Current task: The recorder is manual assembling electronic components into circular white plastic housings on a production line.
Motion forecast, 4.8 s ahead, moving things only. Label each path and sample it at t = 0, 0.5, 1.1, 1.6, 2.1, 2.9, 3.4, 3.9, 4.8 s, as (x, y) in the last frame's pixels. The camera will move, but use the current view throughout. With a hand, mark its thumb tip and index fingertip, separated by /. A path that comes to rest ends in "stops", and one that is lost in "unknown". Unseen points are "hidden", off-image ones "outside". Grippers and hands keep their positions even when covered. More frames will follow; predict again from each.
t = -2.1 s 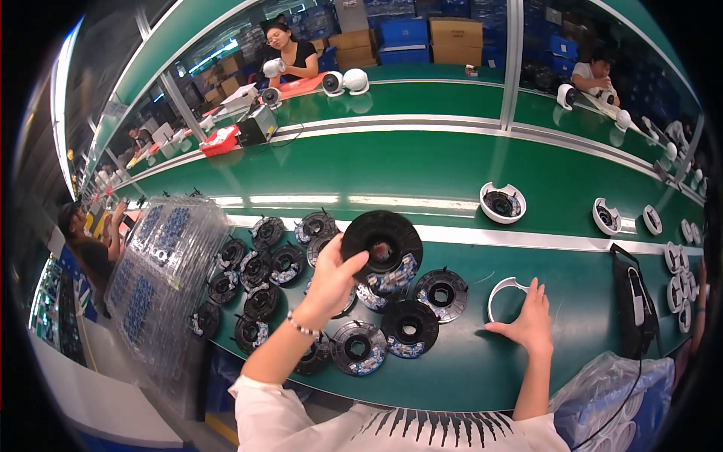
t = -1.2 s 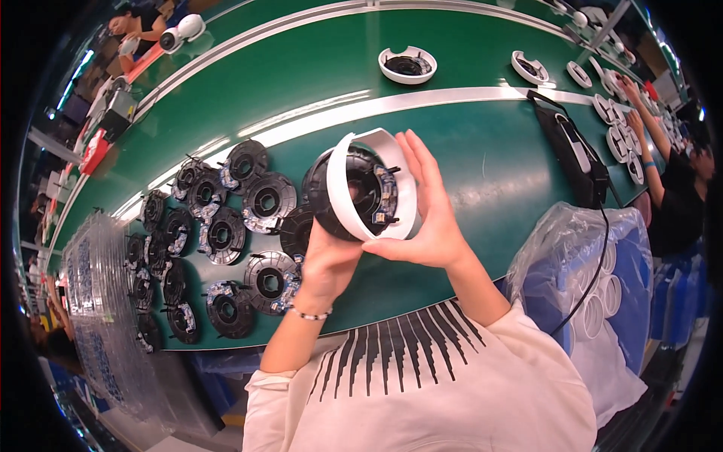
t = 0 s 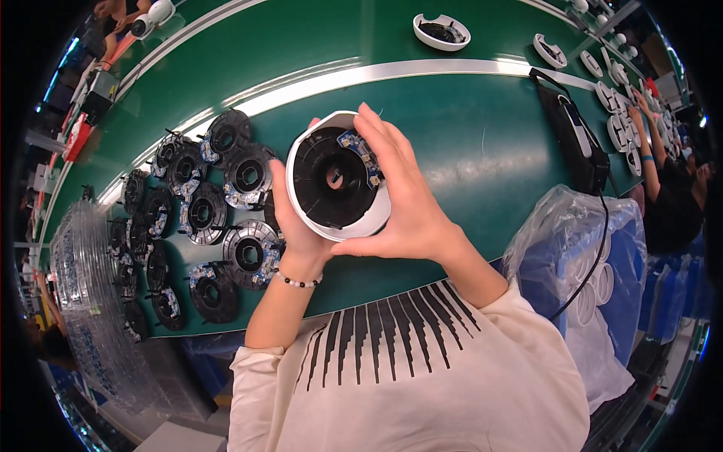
black disc with circuit board: (334, 177) (330, 183) (330, 119) (351, 25) (470, 27) stops
white ring housing: (339, 176) (328, 181) (329, 117) (351, 27) (470, 27) stops
stack of white ring housings: hidden hidden hidden hidden (553, 322) (555, 326) (562, 350) (654, 170) (536, 95)
left hand: (265, 161)/(321, 127) (270, 182)/(321, 137) (249, 108)/(283, 103) (294, 15)/(303, 19) outside (301, 23)/(298, 18) (283, 21)/(284, 17) (291, 21)/(300, 9) (199, 102)/(212, 82)
right hand: (339, 245)/(364, 117) (328, 244)/(369, 121) (344, 242)/(418, 129) unknown

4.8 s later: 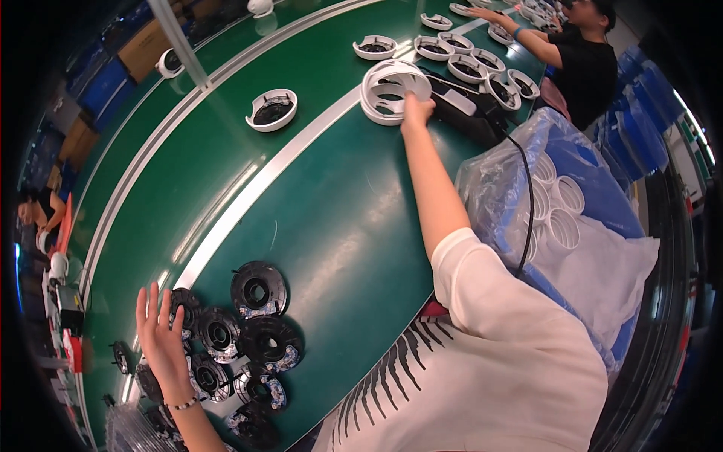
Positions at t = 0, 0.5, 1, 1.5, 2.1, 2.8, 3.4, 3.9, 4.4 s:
stack of white ring housings: (563, 231) (563, 231) (563, 231) (563, 231) (553, 238) (526, 174) (431, 118) (450, 119) (450, 119)
left hand: (147, 311)/(145, 286) (167, 291)/(163, 258) (151, 322)/(145, 301) (146, 304)/(146, 277) (189, 262)/(188, 226) (173, 308)/(165, 272) (170, 353)/(156, 319) (176, 342)/(164, 308) (198, 319)/(180, 278)
right hand: (407, 94)/(425, 98) (393, 75)/(409, 45) (384, 76)/(379, 69) (497, 62)/(485, 34) (531, 268)/(539, 258) (555, 207)/(565, 181) (451, 132)/(476, 145) (418, 179)/(477, 155) (556, 201)/(561, 183)

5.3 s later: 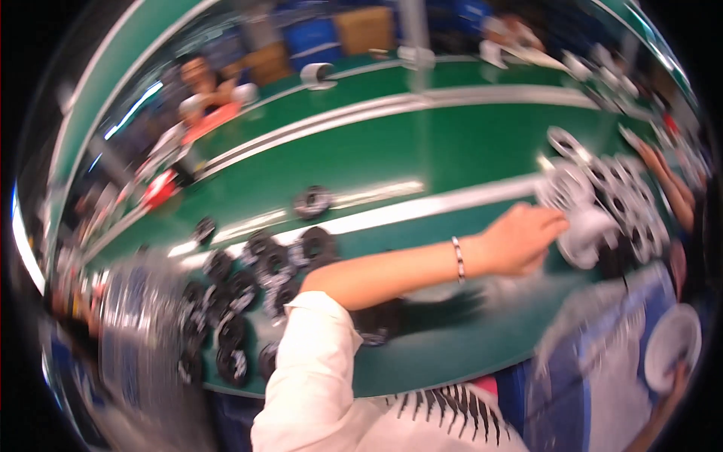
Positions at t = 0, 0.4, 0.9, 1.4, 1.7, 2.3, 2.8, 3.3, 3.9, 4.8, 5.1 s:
stack of white ring housings: (628, 368) (623, 387) (585, 345) (573, 278) (589, 277) stops
stack of white ring housings: (590, 356) (590, 356) (590, 356) (590, 356) (590, 356) (590, 356) (590, 356) (590, 356) (582, 364) (593, 161) (501, 184)
black disc with circuit board: (313, 202) (313, 202) (313, 202) (313, 202) (313, 202) (313, 202) (391, 182) (353, 235) (365, 245) stops
left hand: (540, 247)/(565, 220) (597, 229)/(600, 210) (569, 200)/(576, 192) (560, 195)/(566, 183) (569, 228)/(544, 205) (582, 238)/(575, 250) (419, 188)/(416, 165) (353, 235)/(349, 227) (357, 243)/(357, 230) (376, 269)/(387, 245) (315, 294)/(321, 269)

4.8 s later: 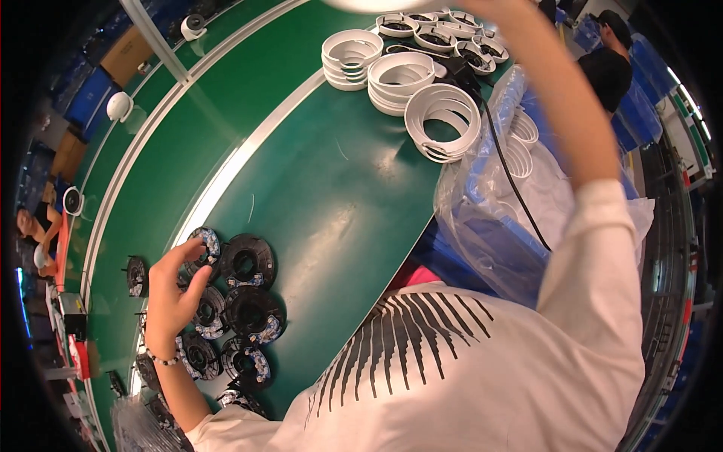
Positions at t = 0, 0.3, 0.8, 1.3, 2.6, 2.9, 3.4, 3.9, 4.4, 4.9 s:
stack of white ring housings: (373, 3) (298, 89) (317, 86) (333, 89) (333, 89) (333, 89) (320, 90) (313, 93) (314, 86) (314, 86)
stack of white ring housings: (516, 158) (516, 158) (516, 158) (516, 158) (601, 133) (509, 125) (370, 136) (358, 121) (361, 117) (363, 113)
left hand: (205, 269)/(197, 240) (187, 327)/(174, 303) (215, 305)/(207, 276) (244, 259)/(251, 235) (246, 253)/(249, 227) (270, 234)/(275, 207) (317, 71)/(292, 61) (285, 72)/(280, 83) (260, 29)/(262, 21) (108, 173)/(109, 173)
right hand: outside (323, 80)/(322, 81) (328, 81)/(359, 84) (427, 104)/(425, 99) (627, 142)/(622, 144) outside (389, 147)/(384, 138) (380, 137)/(404, 125) (393, 110)/(441, 46) (476, 20)/(467, 18)

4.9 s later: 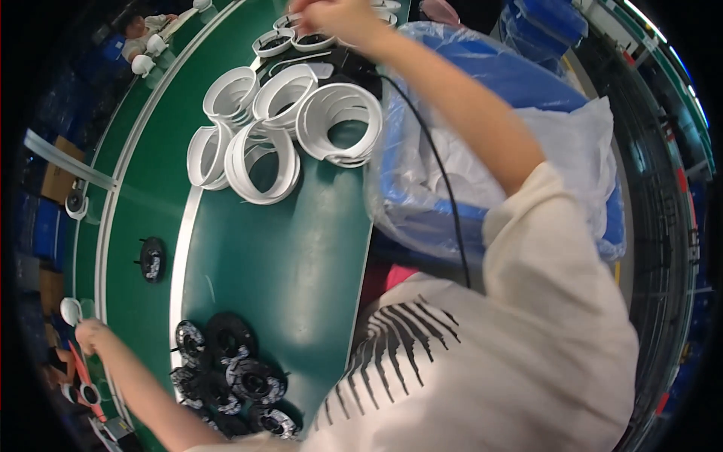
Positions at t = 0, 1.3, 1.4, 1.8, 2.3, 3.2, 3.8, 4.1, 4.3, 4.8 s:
stack of white ring housings: hidden (470, 43) (490, 33) (406, 235) (333, 202) (312, 205) stops
black disc with circuit board: (151, 259) (112, 262) (115, 282) (149, 329) (168, 346) (203, 358) (232, 374) (239, 389) (237, 420) (239, 437)
left hand: (90, 320)/(90, 319) (88, 269)/(88, 260) (90, 290)/(90, 279) (120, 334)/(118, 315) (141, 358)/(138, 341) (189, 366)/(183, 350) (215, 386)/(207, 375) (224, 405)/(214, 388) (222, 438)/(218, 426) (226, 444)/(223, 429)
right hand: (321, 5)/(309, 9) (458, 61)/(466, 48) (496, 39)/(495, 31) (505, 237)/(466, 211) (385, 191)/(359, 195) (327, 284)/(370, 201) (319, 215)/(288, 142) (339, 265)/(309, 161) (503, 216)/(489, 172) (456, 189)/(458, 176)

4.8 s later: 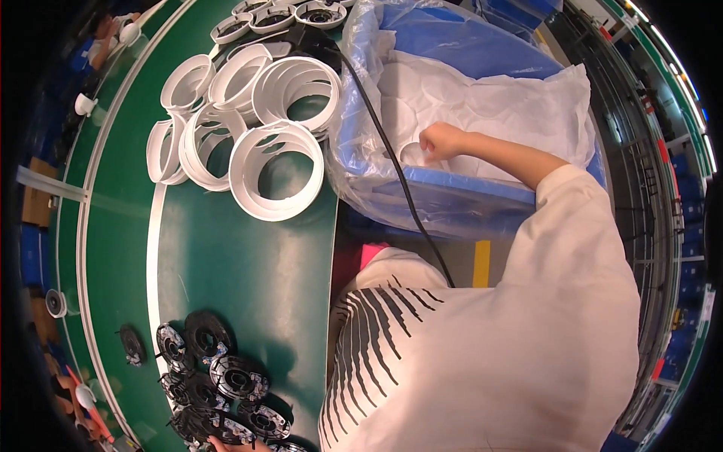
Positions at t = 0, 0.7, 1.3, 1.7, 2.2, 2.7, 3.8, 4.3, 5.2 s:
black disc with circuit board: (224, 429) (254, 429) (323, 446) outside (225, 393) (166, 341) (179, 346) (177, 351) (174, 354)
white ring housing: (421, 159) (529, 111) (297, 385) (233, 432) (153, 341) (159, 321) (167, 348) (168, 350) (171, 356)
left hand: (213, 439)/(208, 423) (232, 431)/(227, 415) (294, 444)/(299, 428) outside/(260, 444) (199, 425)/(182, 405) (185, 382)/(143, 342) (151, 362)/(152, 327) (151, 376)/(145, 331) (148, 395)/(145, 333)
right hand: (425, 158)/(426, 144) (446, 80)/(411, 63) (329, 399)/(350, 400) (251, 390)/(193, 341) (216, 363)/(132, 301) (200, 362)/(137, 263) (213, 378)/(138, 311) (219, 386)/(139, 303) (218, 380)/(133, 319)

